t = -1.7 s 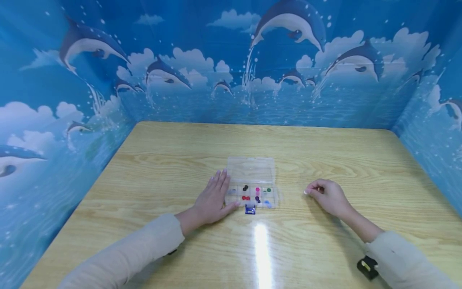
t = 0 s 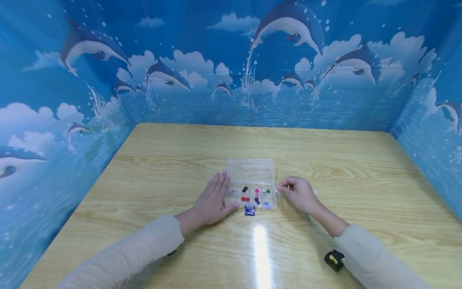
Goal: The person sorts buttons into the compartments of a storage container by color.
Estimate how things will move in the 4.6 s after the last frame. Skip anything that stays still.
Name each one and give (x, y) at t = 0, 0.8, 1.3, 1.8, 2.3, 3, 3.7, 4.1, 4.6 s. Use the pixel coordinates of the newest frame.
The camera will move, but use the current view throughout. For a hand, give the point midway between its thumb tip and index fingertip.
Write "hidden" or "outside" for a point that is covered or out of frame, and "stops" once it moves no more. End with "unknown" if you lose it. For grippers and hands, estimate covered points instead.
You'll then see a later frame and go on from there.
small white button: (276, 191) (265, 190) (254, 193) (241, 194) (231, 198) stops
right hand: (278, 189) (266, 190) (254, 192) (241, 194) (230, 196) (230, 196) (253, 190) (270, 191) (279, 192)

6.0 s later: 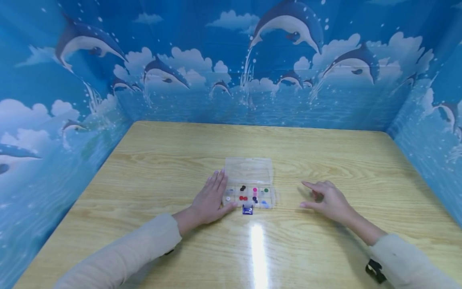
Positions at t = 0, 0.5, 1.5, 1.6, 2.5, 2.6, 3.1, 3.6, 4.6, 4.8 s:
small white button: (313, 191) (313, 191) (313, 191) (313, 191) (312, 192) (312, 192) (312, 190) (310, 187) (300, 186) (296, 186)
right hand: (301, 195) (306, 194) (310, 189) (310, 189) (312, 193) (313, 193) (313, 189) (311, 185) (301, 184) (297, 183)

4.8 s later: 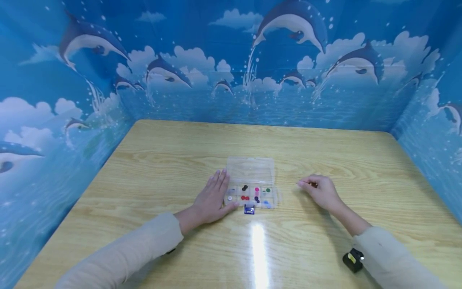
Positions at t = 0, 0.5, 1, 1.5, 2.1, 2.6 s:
small white button: (298, 186) (289, 185) (279, 184) (266, 185) (254, 189) (242, 191)
right hand: (299, 183) (290, 184) (280, 183) (267, 184) (253, 188) (242, 190)

